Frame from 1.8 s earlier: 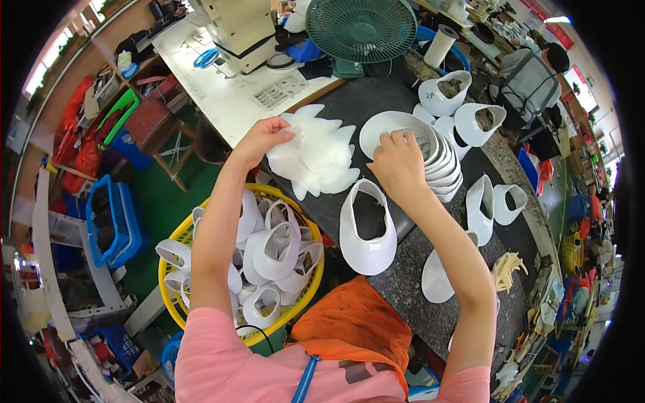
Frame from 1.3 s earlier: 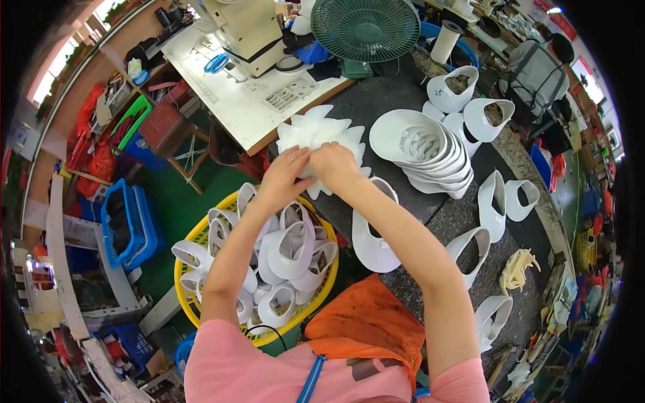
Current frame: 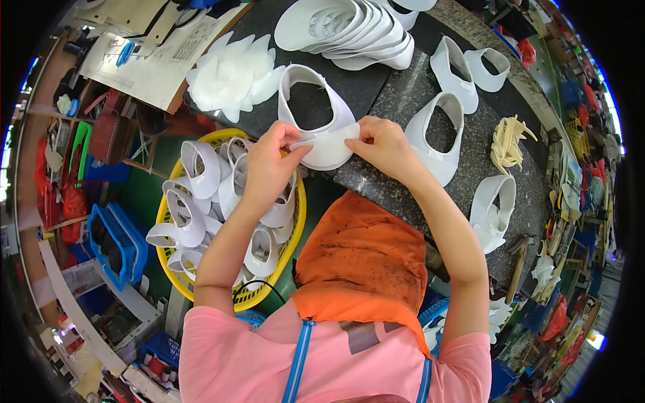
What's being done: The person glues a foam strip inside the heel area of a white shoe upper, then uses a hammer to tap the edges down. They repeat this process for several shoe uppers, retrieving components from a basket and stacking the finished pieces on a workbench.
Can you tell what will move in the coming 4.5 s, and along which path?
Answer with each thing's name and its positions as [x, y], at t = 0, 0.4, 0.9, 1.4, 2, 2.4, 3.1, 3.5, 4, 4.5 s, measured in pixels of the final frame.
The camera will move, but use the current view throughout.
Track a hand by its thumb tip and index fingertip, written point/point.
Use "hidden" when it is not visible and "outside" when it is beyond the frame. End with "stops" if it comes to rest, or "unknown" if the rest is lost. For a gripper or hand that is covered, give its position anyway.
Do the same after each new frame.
white crescent toe piece: hidden hidden hidden [199, 39] [469, 121] [462, 94] [452, 96] [453, 94] [448, 97] [486, 117]
left hand: [306, 149]/[297, 140] [301, 151]/[291, 142] [224, 115]/[227, 107] [160, 43]/[162, 38] [460, 102]/[458, 97] [446, 84]/[444, 80] [428, 90]/[426, 83] [430, 87]/[430, 80] [420, 78]/[426, 65] [454, 249]/[489, 222]
right hand: [348, 144]/[359, 145] [356, 145]/[369, 143] [246, 116]/[247, 113] [236, 61]/[276, 16] [477, 128]/[472, 130] [469, 98]/[468, 94] [457, 103]/[458, 98] [455, 100]/[453, 87] [491, 87]/[494, 82] [476, 238]/[489, 227]

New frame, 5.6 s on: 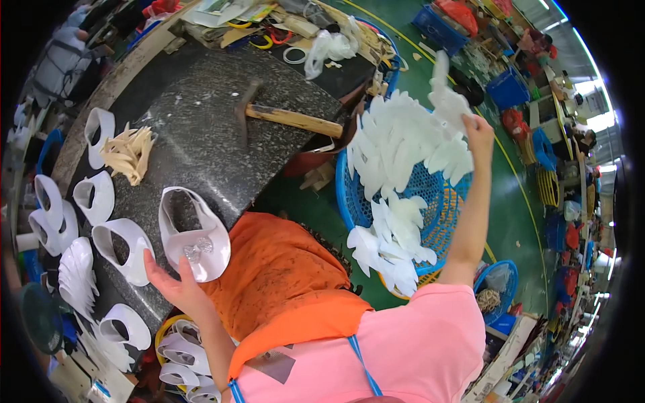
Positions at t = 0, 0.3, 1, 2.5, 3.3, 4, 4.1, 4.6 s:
white shoe upper with glitter bow: [195, 237] [195, 237] [195, 237] [195, 237] [195, 237] [190, 248] [187, 250] [191, 256]
bunch of white foam strips: [447, 96] [412, 78] [317, 76] [294, 104] stops
long white foam heel strip: hidden [352, 75] [267, 92] [205, 167] [204, 100] [165, 184] [172, 189] [194, 219]
left hand: [179, 259]/[147, 249] [277, 216]/[246, 171] [297, 117]/[258, 96] [200, 184]/[200, 169] [174, 204]/[159, 187] [205, 245]/[174, 212] [195, 244]/[172, 218] [170, 231]/[171, 235]
right hand: [465, 116]/[467, 118] [453, 102]/[450, 97] [351, 89]/[339, 83] [319, 42]/[334, 44] [228, 131]/[224, 132] [189, 179]/[184, 185] [191, 181]/[187, 187] [209, 198]/[218, 198]

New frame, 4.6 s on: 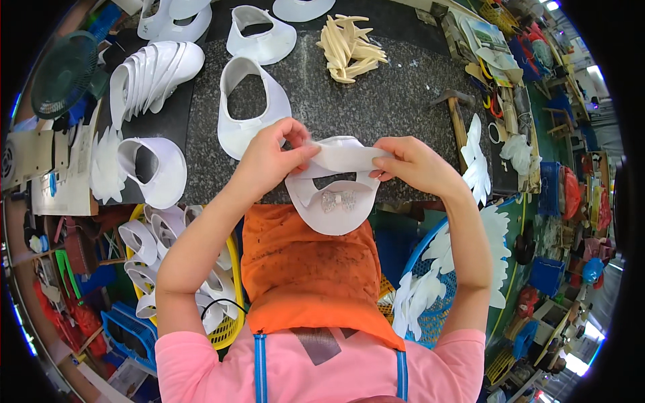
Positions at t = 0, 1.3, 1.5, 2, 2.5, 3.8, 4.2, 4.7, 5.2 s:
white shoe upper with glitter bow: [334, 191] [335, 187] [338, 189] [343, 181] [337, 181] [391, 164] [393, 150] [379, 136] [386, 141]
long white foam heel strip: [343, 158] [334, 159] [341, 156] [347, 154] [338, 142] hidden [373, 158] [361, 169] [357, 176]
left hand: [313, 144]/[303, 146] [304, 164]/[304, 157] [304, 175]/[323, 155] [307, 174]/[335, 147] [321, 151]/[332, 131] [356, 149]/[351, 142] [350, 162]/[366, 151] [323, 160]/[358, 142] [338, 170]/[357, 158]
right hand: [375, 159]/[373, 163] [359, 151]/[366, 152] [366, 150]/[368, 145] [375, 147]/[376, 136] [351, 148]/[347, 131] [444, 183]/[426, 171] [436, 97]/[428, 123] [383, 52]/[380, 74] [406, 40]/[388, 56]

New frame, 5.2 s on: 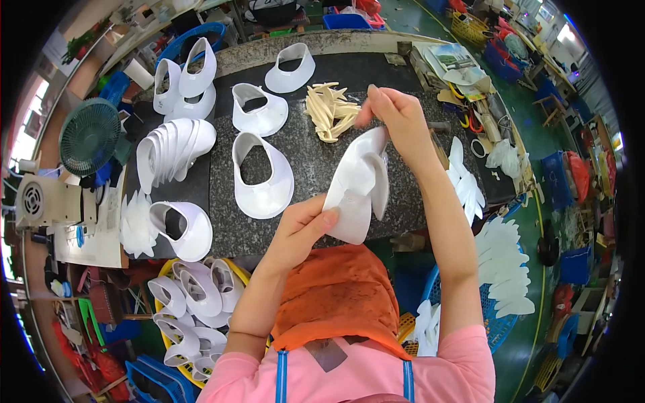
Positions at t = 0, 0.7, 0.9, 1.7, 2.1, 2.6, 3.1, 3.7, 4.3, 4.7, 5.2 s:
white shoe upper with glitter bow: [359, 183] [338, 206] [318, 182] [281, 179] [268, 184] [312, 187] [304, 174] [291, 200] [249, 194] [272, 186] [291, 184]
long white foam heel strip: [351, 217] [331, 236] [322, 215] hidden hidden hidden hidden hidden hidden hidden hidden
left hand: [333, 214]/[349, 202] [300, 211]/[327, 208] [295, 202]/[319, 196] [301, 204]/[307, 180] [305, 207]/[306, 185] [281, 195]/[294, 170] [259, 185]/[282, 157] [273, 229]/[269, 202] [271, 233]/[261, 213] [294, 228]/[294, 211] [315, 225]/[315, 210]
right hand: [368, 96]/[359, 112] [320, 125]/[338, 149] [348, 114]/[354, 99] [329, 206]/[329, 182] [331, 204]/[328, 180] [345, 138]/[343, 141] [330, 185]/[331, 179] [331, 175]/[338, 170] [327, 110]/[335, 112] [342, 109]/[334, 113] [347, 119]/[332, 119]

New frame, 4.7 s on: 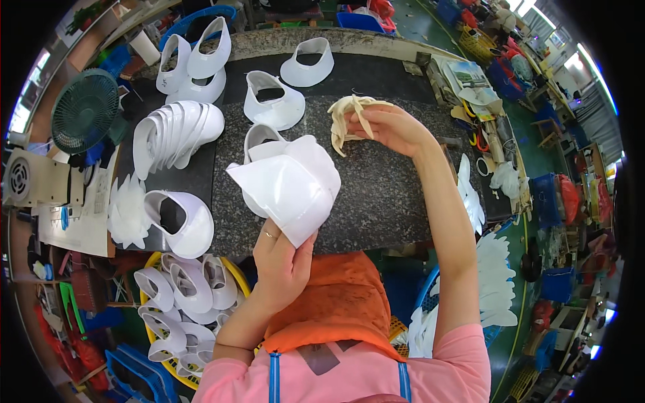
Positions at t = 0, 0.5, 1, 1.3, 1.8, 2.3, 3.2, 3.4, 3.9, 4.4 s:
white shoe upper with glitter bow: [288, 185] [308, 186] [354, 184] [358, 199] [358, 201] [363, 200] [386, 193] [385, 190] stops
single beige strip: hidden [374, 103] [418, 137] [397, 170] [359, 224] [363, 219] hidden hidden [388, 203] hidden
left hand: [308, 233]/[311, 216] [329, 231]/[331, 215] [358, 237]/[367, 222] [352, 252]/[361, 232] [355, 258]/[364, 237] [363, 254]/[367, 234] [371, 246]/[377, 230] [374, 244]/[377, 227] [376, 239]/[376, 226] [369, 242]/[370, 229]
right hand: [362, 112]/[352, 115] [365, 122]/[349, 120] [418, 145]/[414, 145] [374, 240]/[368, 233] [371, 217]/[369, 214] [374, 217]/[373, 212] [399, 204]/[403, 202] [399, 207]/[403, 204] [405, 232]/[396, 209] [400, 221]/[392, 204]

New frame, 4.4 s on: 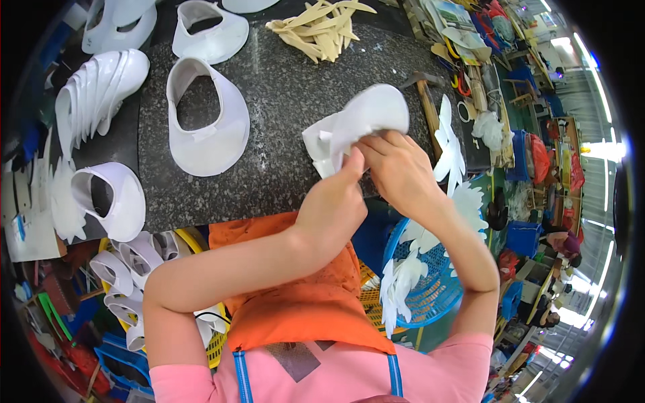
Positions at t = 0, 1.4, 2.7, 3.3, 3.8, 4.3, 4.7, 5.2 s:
white shoe upper with glitter bow: [355, 126] [344, 136] [289, 155] [261, 169] [283, 145] [306, 152] [311, 155] [324, 157]
single beige strip: hidden [337, 150] hidden [252, 180] hidden hidden hidden hidden
left hand: [332, 194]/[333, 178] [321, 196]/[324, 183] [247, 204]/[252, 180] [227, 236]/[240, 213] [264, 212]/[268, 193] [275, 202]/[286, 190] [274, 209]/[293, 193] [293, 206]/[314, 191]
right hand: [370, 168]/[360, 148] [345, 180]/[335, 164] [302, 190]/[298, 180] [271, 185]/[274, 174] [303, 173]/[310, 162] [330, 181]/[326, 171] [335, 194]/[330, 183] [342, 177]/[342, 157]

